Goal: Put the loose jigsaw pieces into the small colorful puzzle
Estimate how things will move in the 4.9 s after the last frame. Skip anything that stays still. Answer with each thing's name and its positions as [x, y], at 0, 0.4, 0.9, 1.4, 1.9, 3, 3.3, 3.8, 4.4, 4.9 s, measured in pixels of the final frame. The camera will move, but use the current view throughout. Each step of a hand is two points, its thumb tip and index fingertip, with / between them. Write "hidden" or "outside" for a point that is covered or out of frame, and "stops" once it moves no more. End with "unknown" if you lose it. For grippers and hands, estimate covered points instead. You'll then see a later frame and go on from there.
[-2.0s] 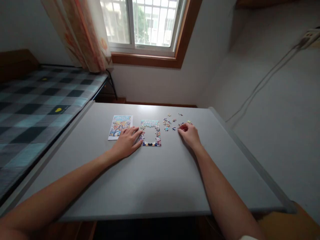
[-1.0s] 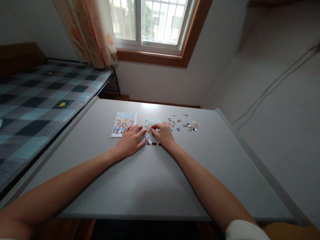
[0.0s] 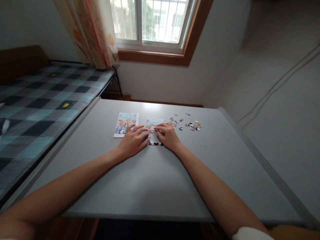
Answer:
right hand: [157, 131]/[152, 130] [155, 132]/[150, 133] [155, 133]/[150, 133] [155, 133]/[150, 133] [161, 130]/[153, 128] [160, 131]/[151, 130] [155, 134]/[149, 136] [162, 130]/[153, 128] [160, 130]/[154, 131] [159, 130]/[153, 133]

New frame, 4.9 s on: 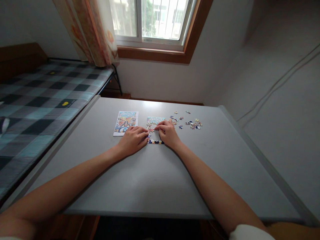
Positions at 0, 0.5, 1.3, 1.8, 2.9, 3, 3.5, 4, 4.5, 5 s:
left hand: [148, 139]/[150, 136] [148, 139]/[150, 136] [148, 138]/[149, 136] [148, 139]/[149, 137] [149, 140]/[152, 136] [149, 139]/[151, 136] [146, 135]/[145, 135] [147, 137]/[147, 129] stops
right hand: [159, 129]/[153, 131] [159, 129]/[154, 131] [159, 129]/[154, 131] [164, 126]/[160, 124] [157, 131]/[152, 132] [157, 130]/[153, 131] [153, 133]/[153, 132] [162, 127]/[161, 119] [162, 126]/[162, 117] [163, 123]/[161, 117]

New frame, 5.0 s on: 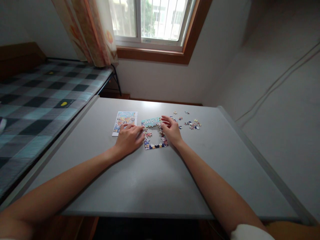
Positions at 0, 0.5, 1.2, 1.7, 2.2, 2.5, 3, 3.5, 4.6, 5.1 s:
left hand: [144, 134]/[145, 130] [144, 134]/[144, 130] [147, 139]/[149, 136] [147, 139]/[150, 132] [145, 137]/[146, 134] [147, 139]/[149, 138] [146, 139]/[150, 138] [146, 140]/[152, 136] stops
right hand: [162, 123]/[160, 117] [162, 125]/[159, 120] [166, 128]/[159, 131] [165, 129]/[158, 131] [163, 127]/[157, 130] [152, 136]/[151, 132] stops

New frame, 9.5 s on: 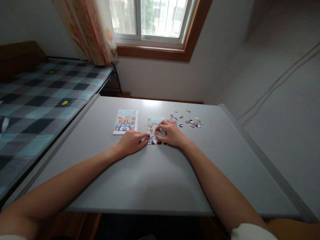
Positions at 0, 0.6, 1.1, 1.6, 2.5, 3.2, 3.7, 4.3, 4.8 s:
left hand: [147, 138]/[149, 137] [147, 138]/[149, 137] [147, 139]/[149, 138] [147, 138]/[149, 138] [148, 137]/[151, 127] [152, 139]/[151, 131] [152, 140]/[153, 126] [152, 139]/[150, 123] [152, 138]/[149, 122]
right hand: [157, 136]/[156, 133] [157, 135]/[157, 133] [156, 135]/[156, 132] [156, 135]/[157, 133] [187, 116]/[185, 115] [187, 119]/[183, 118] [186, 120]/[182, 120] [161, 128]/[158, 122] [157, 131]/[156, 125]

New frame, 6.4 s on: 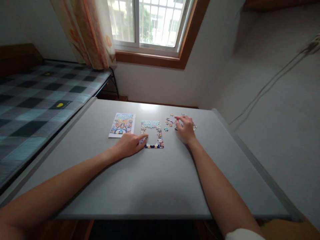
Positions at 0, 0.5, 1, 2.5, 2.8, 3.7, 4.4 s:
small multicolored jigsaw piece: hidden hidden hidden hidden hidden [191, 123] [173, 117]
right hand: [177, 121]/[174, 119] [199, 123]/[196, 120] [190, 122]/[192, 122] [186, 122]/[187, 122] [202, 119]/[198, 122] [191, 123]/[193, 122] [173, 119]/[173, 117]

